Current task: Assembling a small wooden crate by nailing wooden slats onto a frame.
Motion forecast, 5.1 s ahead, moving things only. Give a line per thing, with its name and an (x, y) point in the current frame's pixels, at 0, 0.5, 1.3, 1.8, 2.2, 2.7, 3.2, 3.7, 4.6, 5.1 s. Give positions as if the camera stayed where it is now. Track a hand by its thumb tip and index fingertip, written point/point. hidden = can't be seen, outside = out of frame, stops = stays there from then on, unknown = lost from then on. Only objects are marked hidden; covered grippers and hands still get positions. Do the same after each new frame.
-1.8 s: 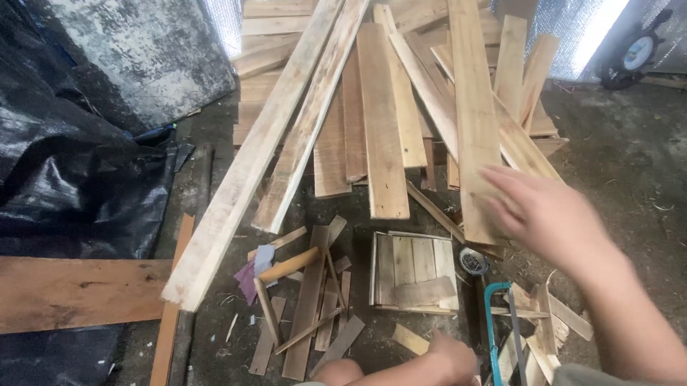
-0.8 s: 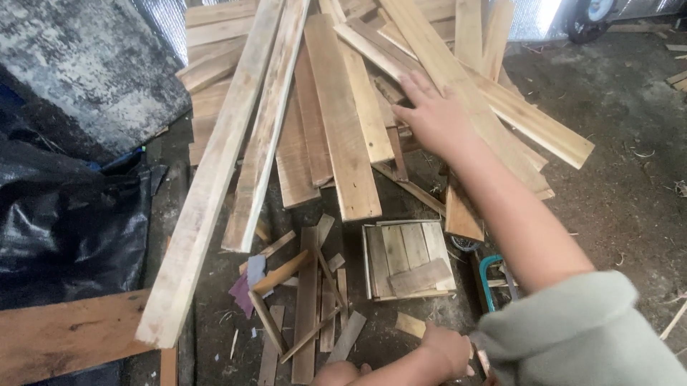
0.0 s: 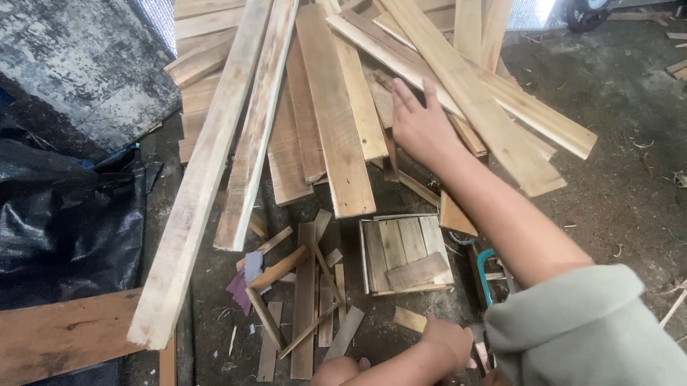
short thin wooden slat: (379, 99) (403, 127) (524, 307) (508, 330) (486, 321) (443, 293) (422, 278) (415, 276) (422, 274) (416, 277)
left hand: (476, 365)/(466, 331) (483, 366)/(466, 339) (460, 351)/(447, 282) (438, 354)/(436, 347) (448, 334)/(443, 322) (397, 298)/(396, 292) (391, 295)/(384, 291) (387, 290)/(379, 285) (392, 291)/(388, 284) (391, 293)/(382, 289)
right hand: (409, 133)/(395, 111) (435, 157)/(428, 143) (593, 312)/(585, 297) (575, 325)/(565, 313) (533, 306)/(524, 292) (482, 288)/(479, 284) (457, 267)/(455, 259) (448, 267)/(449, 260) (450, 269)/(453, 258) (440, 268)/(448, 258)

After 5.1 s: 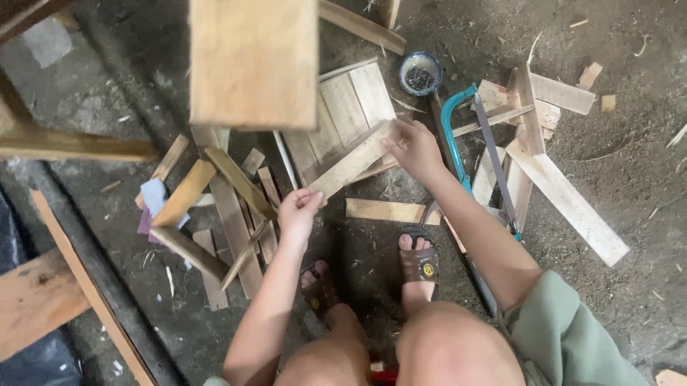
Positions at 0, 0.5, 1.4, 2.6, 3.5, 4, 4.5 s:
short thin wooden slat: (351, 164) (332, 213) (334, 211) (305, 208) (370, 213) (384, 215) (384, 215)
partly assembled wooden crate frame: (213, 217) (213, 217) (200, 228) (239, 234) (250, 246) (236, 270) (273, 225)
left hand: (321, 193)/(311, 190) (271, 245)/(282, 243) (201, 284)/(203, 282) (230, 294)/(203, 284) (234, 289)/(206, 283) (221, 313)/(182, 314) (193, 253)/(188, 245)
right hand: (384, 142)/(394, 123) (363, 191)/(365, 189) (364, 215)/(369, 206) (315, 225)/(320, 211) (401, 206)/(405, 202) (405, 201)/(416, 179) (350, 236)/(332, 156)

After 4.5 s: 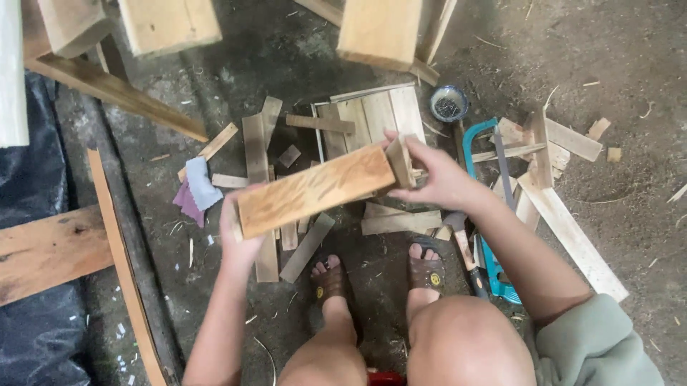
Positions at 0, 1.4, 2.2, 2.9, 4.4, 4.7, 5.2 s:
partly assembled wooden crate frame: (320, 190) (363, 129) (361, 135) (380, 142) (368, 115) stops
left hand: (250, 201)/(246, 194) (409, 146)/(397, 78) (398, 152)/(398, 109) (391, 168)/(393, 110) (341, 157)/(310, 102) (341, 160)/(300, 97) (337, 156)/(307, 105)
right hand: (387, 203)/(384, 134) (412, 141)/(419, 91) (407, 144)/(414, 103) (423, 174)/(415, 104) (344, 154)/(324, 115) (347, 156)/(330, 109) (351, 152)/(336, 111)

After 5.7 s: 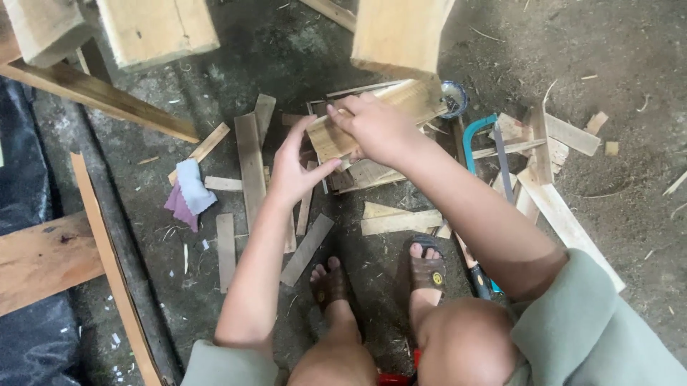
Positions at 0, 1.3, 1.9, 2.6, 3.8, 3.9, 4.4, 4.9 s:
partly assembled wooden crate frame: (374, 120) (371, 123) (353, 134) (344, 138) (371, 127) (368, 126) (354, 140) (353, 148)
left hand: (338, 161)/(312, 113) (335, 167)/(306, 127) (335, 167)/(307, 127) (329, 170)/(304, 129) (336, 172)/(308, 127) (333, 174)/(297, 127) (327, 179)/(300, 135) (320, 180)/(291, 140)
right hand: (353, 162)/(335, 118) (467, 136)/(466, 128) (461, 111)/(454, 110) (461, 97)/(460, 96) (472, 108)/(475, 104) (469, 109)/(470, 106) (455, 106)/(449, 88) (452, 110)/(445, 95)

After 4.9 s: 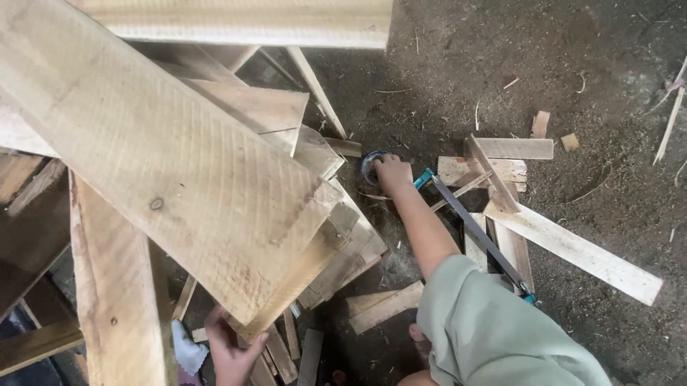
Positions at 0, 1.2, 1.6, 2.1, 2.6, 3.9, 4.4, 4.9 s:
partly assembled wooden crate frame: (292, 279) (251, 318) (279, 288) (294, 274) (273, 286) (272, 282) (265, 287) (264, 287)
small metal nail: hidden hidden (385, 162) (332, 265) hidden hidden hidden hidden
left hand: (265, 335)/(225, 305) (268, 336)/(229, 304) (268, 336)/(229, 301) (276, 328)/(232, 294) (266, 342)/(225, 304) (269, 334)/(228, 297) (261, 338)/(215, 306) (239, 328)/(227, 319)
right hand: (387, 176)/(376, 163) (384, 164)/(378, 162) (388, 160)/(383, 158) (338, 259)/(332, 258) (242, 333)/(247, 326) (248, 315)/(244, 311) (240, 316)/(237, 314) (230, 319)/(227, 321)

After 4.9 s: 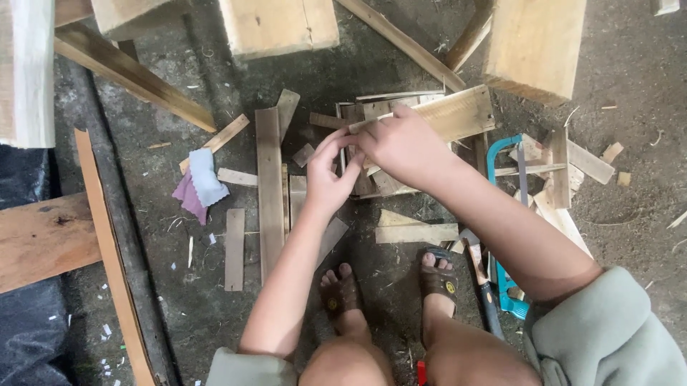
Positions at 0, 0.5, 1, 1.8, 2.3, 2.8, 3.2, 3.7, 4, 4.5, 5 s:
left hand: (361, 156)/(359, 140) (371, 171)/(360, 139) (372, 173)/(359, 139) (370, 172)/(361, 142) (376, 173)/(330, 116) (375, 174)/(345, 122) (368, 172)/(367, 151) (368, 164)/(364, 155) (368, 167)/(367, 165) stops
right hand: (367, 140)/(364, 140) (363, 148)/(364, 145) (370, 149)/(367, 149) (374, 155)/(372, 154) (373, 154)/(372, 150) (378, 158)/(376, 155) (376, 164)/(373, 159) (378, 159)/(379, 162) (372, 166)/(371, 158) (374, 171)/(367, 161) (373, 172)/(365, 164)

